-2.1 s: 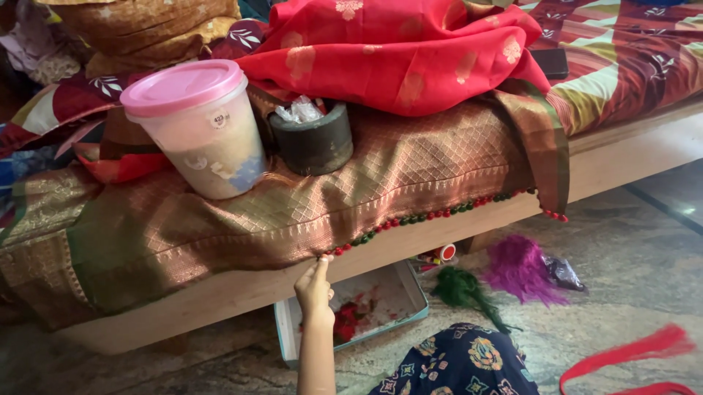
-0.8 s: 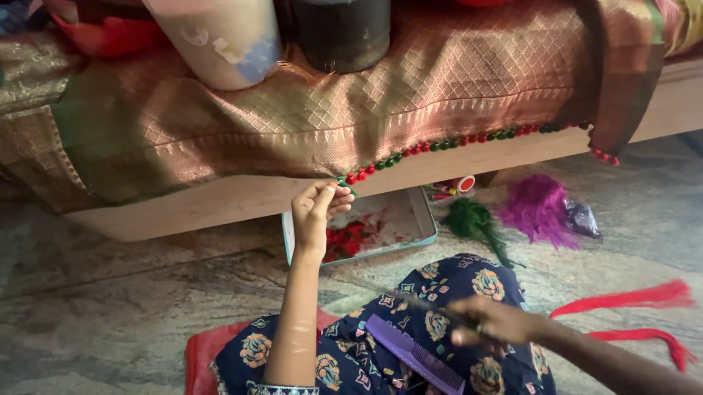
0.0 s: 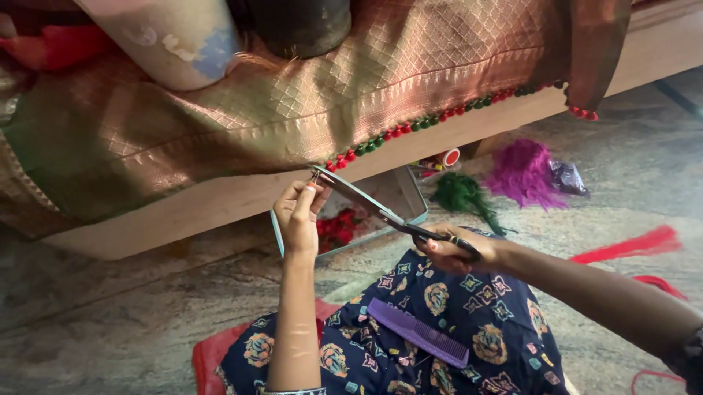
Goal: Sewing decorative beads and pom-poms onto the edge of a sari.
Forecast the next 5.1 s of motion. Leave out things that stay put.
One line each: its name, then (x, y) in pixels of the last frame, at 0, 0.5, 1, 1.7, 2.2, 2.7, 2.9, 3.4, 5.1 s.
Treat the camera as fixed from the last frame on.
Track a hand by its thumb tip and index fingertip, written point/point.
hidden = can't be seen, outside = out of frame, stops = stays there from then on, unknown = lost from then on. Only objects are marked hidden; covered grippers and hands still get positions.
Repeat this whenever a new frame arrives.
black-handled scissors: (398, 223) (399, 218) (403, 222) (421, 209) (429, 203) (413, 185) (406, 179) (403, 178) hidden
gold-green and red sari with tassels: (310, 108) (308, 110) (310, 115) (311, 121) (313, 119) (311, 113) (309, 112) (310, 113) (305, 133)
small green thread tuft: (314, 179) hidden hidden (318, 195) (318, 201) (316, 209) (319, 209) (320, 207) (298, 257)
left hand: (310, 187)/(316, 193) (310, 188)/(314, 196) (313, 193)/(316, 202) (317, 180)/(314, 184) (320, 183)/(327, 190) (324, 190)/(336, 189) (324, 191)/(334, 186) (325, 193)/(336, 191) (299, 206)/(294, 199)
right hand: (432, 243)/(432, 251) (425, 246)/(433, 249) (426, 245)/(438, 248) (449, 237)/(459, 241) (451, 232)/(463, 225) (446, 217)/(447, 192) (435, 207)/(448, 187) (432, 204)/(445, 181) unknown

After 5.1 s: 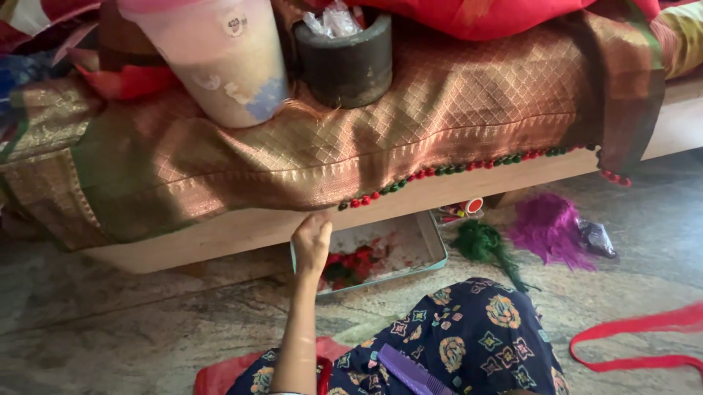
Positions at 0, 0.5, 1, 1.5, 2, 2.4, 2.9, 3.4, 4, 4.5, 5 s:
left hand: (326, 221)/(321, 214) (340, 205)/(341, 200) (351, 201)/(353, 198) (361, 207)/(356, 207) (328, 194)/(353, 190) (331, 194)/(356, 189) (355, 200)/(355, 197) (358, 202)/(358, 199) (362, 200)/(366, 197) (355, 205)/(359, 203) (318, 198)/(352, 188)

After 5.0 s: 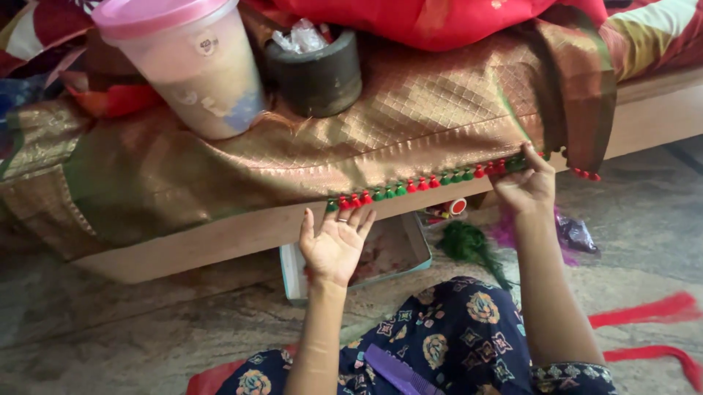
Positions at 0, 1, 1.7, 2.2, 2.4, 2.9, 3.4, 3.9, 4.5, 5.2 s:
left hand: (305, 211)/(339, 199) (348, 204)/(348, 200) (331, 207)/(347, 200) (327, 207)/(345, 199) (323, 207)/(349, 197) (329, 207)/(358, 193) (366, 195)/(369, 193) (329, 196)/(358, 186) (359, 199)/(364, 196) (344, 200)/(354, 194)
right hand: (530, 144)/(521, 136) (366, 204)/(368, 202) (384, 189)/(383, 186) (378, 197)/(380, 197) (382, 200)/(386, 202) (443, 180)/(427, 183) (496, 151)/(492, 148) (508, 145)/(502, 143) (404, 185)/(401, 185) (389, 200)/(391, 197)

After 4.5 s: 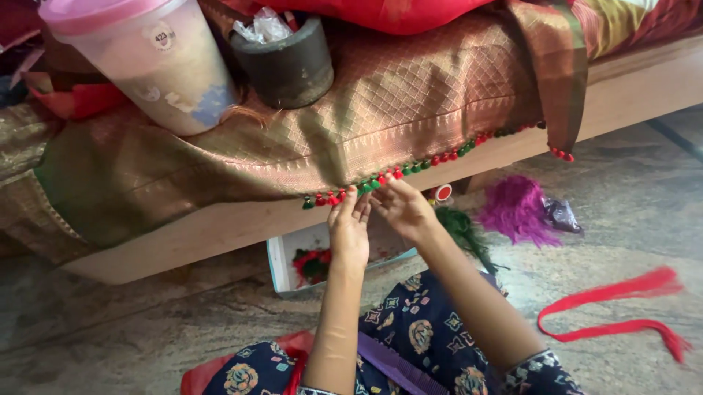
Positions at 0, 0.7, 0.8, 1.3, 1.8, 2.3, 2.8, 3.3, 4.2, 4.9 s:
left hand: (349, 194)/(353, 190) (334, 195)/(343, 189) (334, 194)/(345, 189) (366, 191)/(369, 205) (382, 183)/(387, 189) (396, 198)/(401, 195) (396, 180)/(397, 179) (322, 196)/(355, 187) (325, 200)/(328, 199) (302, 205)/(308, 198)
right hand: (394, 178)/(391, 178) (380, 193)/(382, 190) (390, 187)/(389, 185) (468, 145)/(458, 149) (482, 143)/(474, 139) (486, 140)/(480, 135) (485, 140)/(475, 133) (490, 140)/(481, 136) (494, 137)/(484, 133) (478, 147)/(471, 151)

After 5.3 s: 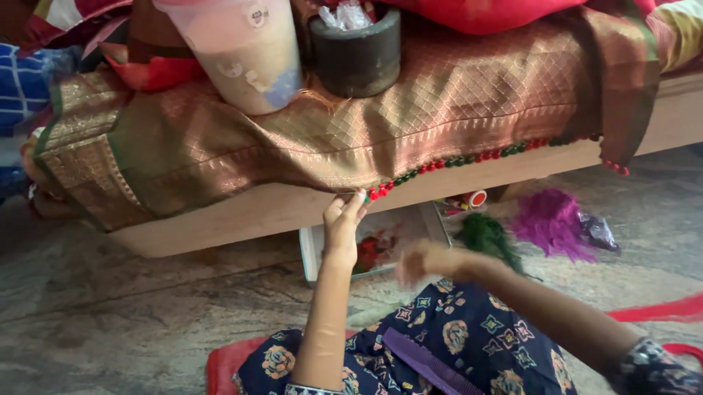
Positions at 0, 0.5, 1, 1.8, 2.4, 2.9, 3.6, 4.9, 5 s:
black-handled scissors: hidden hidden hidden (464, 221) (461, 212) (451, 210) (450, 207) (444, 208) (444, 207)
gold-green and red sari with tassels: (354, 143) (344, 149) (350, 150) (355, 153) (361, 155) (358, 156) stops
left hand: (359, 192)/(362, 190) (355, 194)/(357, 194) (362, 195)/(359, 197) (363, 203)/(364, 201) (367, 211)/(368, 202) (361, 213)/(364, 207) (359, 213)/(364, 209) (357, 208)/(360, 205) (356, 207)/(358, 205)

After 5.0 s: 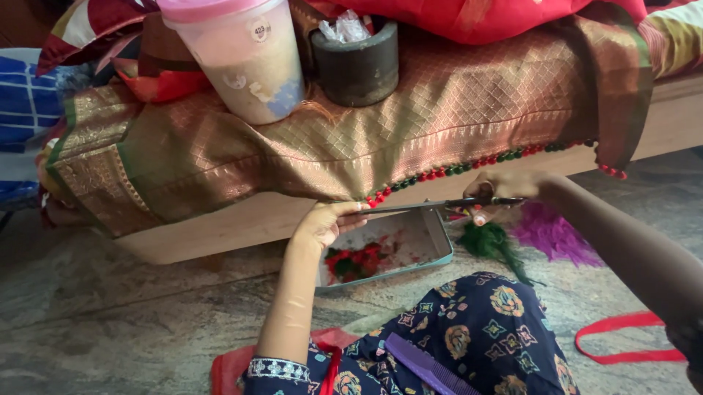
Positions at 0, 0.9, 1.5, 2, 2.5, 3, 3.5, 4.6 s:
black-handled scissors: (442, 204) (443, 202) (448, 206) (444, 205) (447, 208) (470, 225) (502, 280) (545, 343)
left hand: (356, 205)/(358, 202) (360, 203)/(361, 201) (360, 203)/(363, 201) (361, 202)/(364, 201) (361, 201)/(364, 200) (357, 188)/(361, 197) (355, 197)/(361, 204) (363, 212)/(377, 213)
right hand: (485, 212)/(480, 216) (476, 225)/(483, 219) (480, 226)/(481, 220) (477, 229)/(483, 221) (479, 235)/(483, 227) (482, 254)/(473, 239) (514, 306)/(522, 303) (366, 201)/(366, 208)

